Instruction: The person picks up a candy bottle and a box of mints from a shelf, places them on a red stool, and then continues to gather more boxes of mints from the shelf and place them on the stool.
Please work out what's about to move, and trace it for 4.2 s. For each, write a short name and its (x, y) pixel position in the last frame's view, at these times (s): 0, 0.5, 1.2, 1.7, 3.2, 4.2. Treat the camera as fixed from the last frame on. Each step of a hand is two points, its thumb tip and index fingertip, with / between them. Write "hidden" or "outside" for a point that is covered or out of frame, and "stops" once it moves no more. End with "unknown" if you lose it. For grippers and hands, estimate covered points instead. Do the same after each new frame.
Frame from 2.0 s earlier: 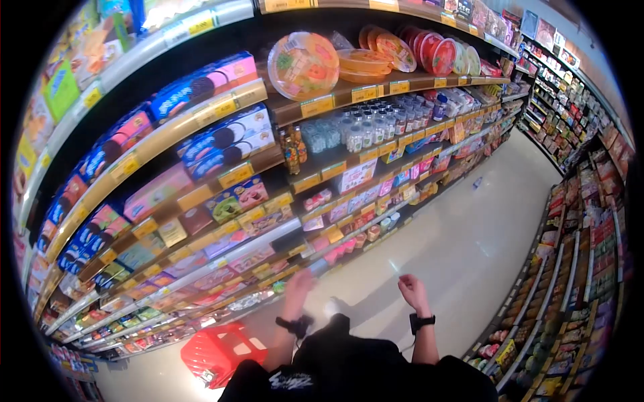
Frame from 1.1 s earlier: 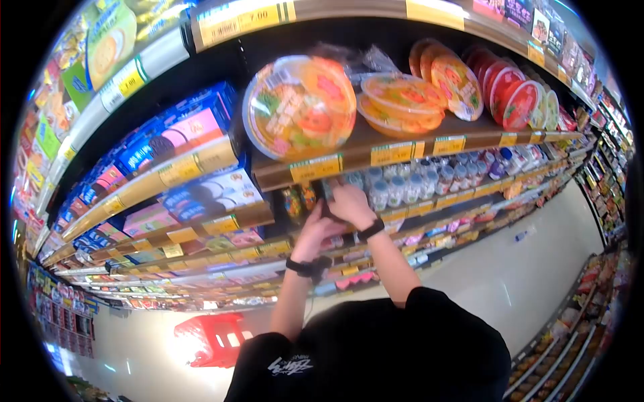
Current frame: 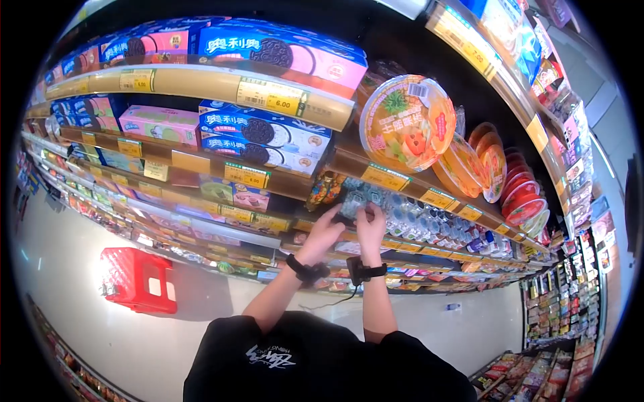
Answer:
pale green box of mints: (353, 205) (353, 221) (302, 285) (182, 333) (118, 296) (112, 286)
left hand: (342, 222)/(340, 202) (335, 239)/(340, 223) (280, 299)/(283, 291) (173, 344)/(174, 334) (123, 305)/(127, 302) (111, 321)/(114, 319)
right hand: (361, 203)/(367, 199) (366, 225)/(375, 217) (318, 281)/(315, 269) (191, 319)/(188, 314) (117, 287)/(117, 285) (130, 278)/(132, 278)

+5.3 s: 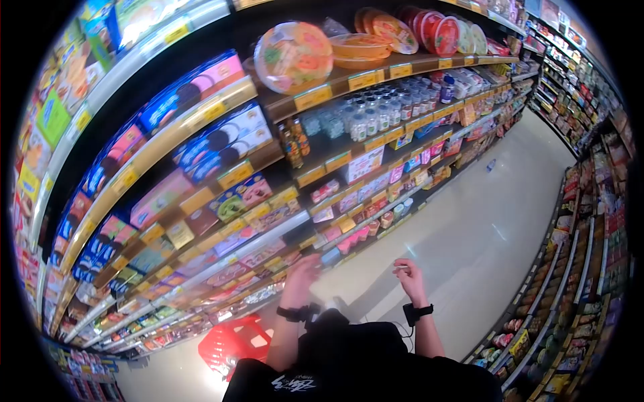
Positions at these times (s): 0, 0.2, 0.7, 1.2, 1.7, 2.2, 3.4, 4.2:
pale green box of mints: (334, 127) (334, 127) hidden hidden hidden (324, 135) (369, 169) (294, 235)
left hand: (308, 260)/(316, 254) (318, 234)/(325, 228) (321, 172)/(328, 165) (322, 148)/(327, 144) (327, 143)/(327, 143) (327, 146)/(319, 140) (354, 193)/(346, 186) (293, 250)/(293, 246)
right hand: (401, 268)/(398, 259) (377, 228)/(375, 220) (320, 131)/(325, 120) (327, 135)/(330, 122) (326, 128)/(332, 116) (326, 127)/(335, 126) (385, 155)/(381, 152) (306, 221)/(302, 212)

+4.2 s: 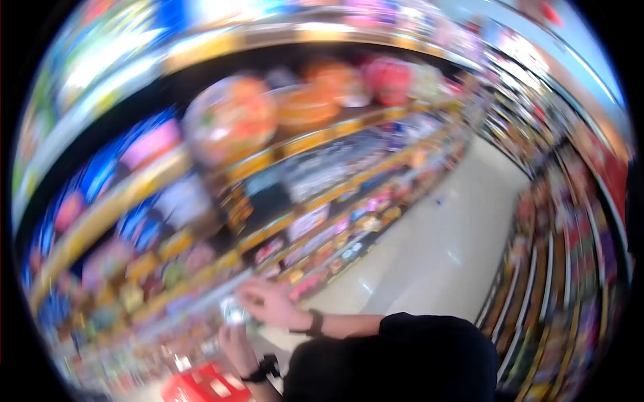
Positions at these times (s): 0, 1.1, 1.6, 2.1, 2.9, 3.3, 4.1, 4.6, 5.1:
pale green box of mints: (234, 311) outside (177, 395) (187, 399) stops
left hand: (236, 321)/(235, 317) outside (183, 399)/(185, 398) (190, 400)/(190, 400) outside outside (241, 352)/(245, 348) (266, 302)/(270, 300) (261, 268)/(266, 267)
right hand: (245, 298)/(240, 288) outside (168, 391)/(167, 391) (180, 397)/(180, 397) (164, 390)/(159, 388) (173, 397)/(172, 394) (304, 320)/(304, 315) (239, 349)/(251, 339) (194, 271)/(204, 260)

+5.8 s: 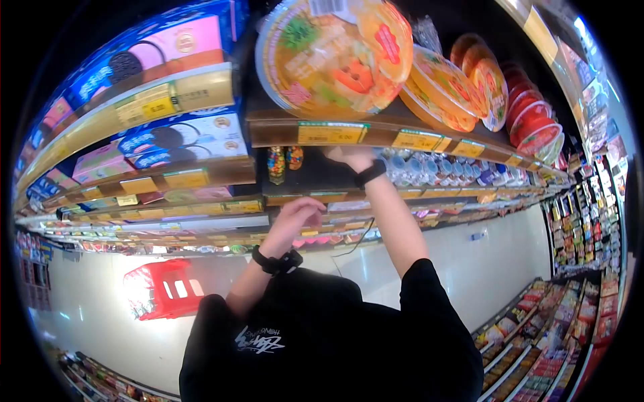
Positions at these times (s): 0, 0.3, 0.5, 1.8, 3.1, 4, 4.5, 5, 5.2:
pale green box of mints: hidden hidden hidden (295, 263) (116, 310) (128, 291) (138, 291) stops
left hand: (314, 204)/(322, 206) (298, 213)/(308, 215) (296, 215)/(305, 215) (271, 263)/(278, 252) (120, 322)/(121, 315) (128, 294)/(131, 290) (129, 296)/(138, 294) (113, 311)/(117, 308) (120, 312)/(127, 311)
right hand: (322, 140)/(324, 128) (314, 132)/(317, 117) (316, 140)/(319, 122) (311, 257)/(308, 244) (116, 305)/(107, 296) (123, 288)/(121, 283) (137, 288)/(138, 283) (141, 293)/(142, 288) (174, 294)/(174, 288)

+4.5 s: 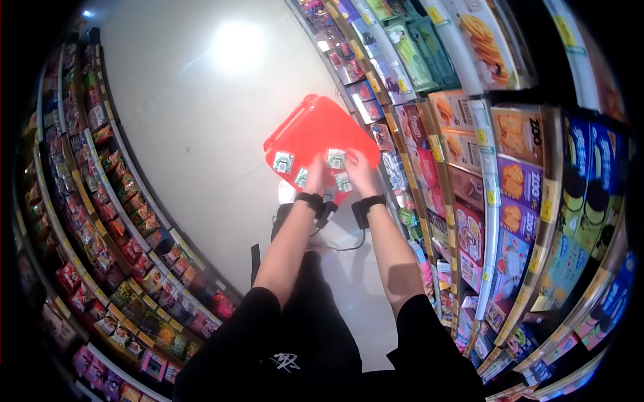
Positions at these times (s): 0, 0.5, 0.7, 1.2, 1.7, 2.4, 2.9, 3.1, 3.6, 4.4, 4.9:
pale green box of mints: (516, 347) (516, 347) (516, 347) (516, 347) (516, 347) (514, 347) (513, 347) (501, 371) (466, 377) (464, 376) (471, 375)
left hand: (320, 149)/(327, 156) (356, 248)/(364, 247) (390, 294)/(395, 295) (474, 362)/(469, 361) (484, 363)/(479, 364) (501, 355)/(497, 358) (499, 356)/(498, 355) (494, 364)/(493, 361) (467, 375)/(469, 372) (462, 375)/(465, 368) (468, 376)/(471, 370)
right hand: (344, 159)/(347, 148) (426, 292)/(428, 282) (447, 337)/(450, 331) (435, 392)/(440, 389) (467, 395)/(473, 395) (520, 352)/(525, 350) (515, 353)/(522, 351) (496, 377)/(506, 376) (465, 386)/(475, 386) (462, 385)/(472, 384) (469, 382)/(479, 379)

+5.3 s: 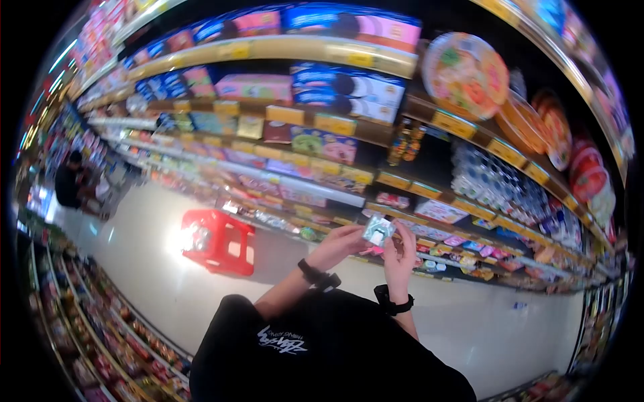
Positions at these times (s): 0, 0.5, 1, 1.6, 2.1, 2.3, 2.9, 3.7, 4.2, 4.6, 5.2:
pale green box of mints: (378, 230) (428, 252) (444, 217) (432, 160) (425, 160) (427, 160) (425, 160) (425, 160) (425, 160) (425, 160) hidden
left hand: (361, 231)/(371, 228) (405, 252)/(412, 248) (419, 217)/(421, 214) (422, 181)/(418, 166) (423, 180)/(415, 159) (422, 181)/(415, 155) (400, 188)/(404, 184) (301, 267)/(305, 269) (234, 257)/(241, 258) (190, 260)/(195, 259) (187, 256)/(193, 255)
right hand: (388, 238)/(397, 221) (432, 261)/(446, 246) (452, 229)/(465, 218) (441, 162)/(449, 153) (438, 158)/(442, 151) (437, 159)/(441, 152) (435, 202)/(439, 194) (378, 301)/(382, 292) (323, 275)/(327, 264) (255, 247)/(259, 238) (220, 222)/(221, 218)

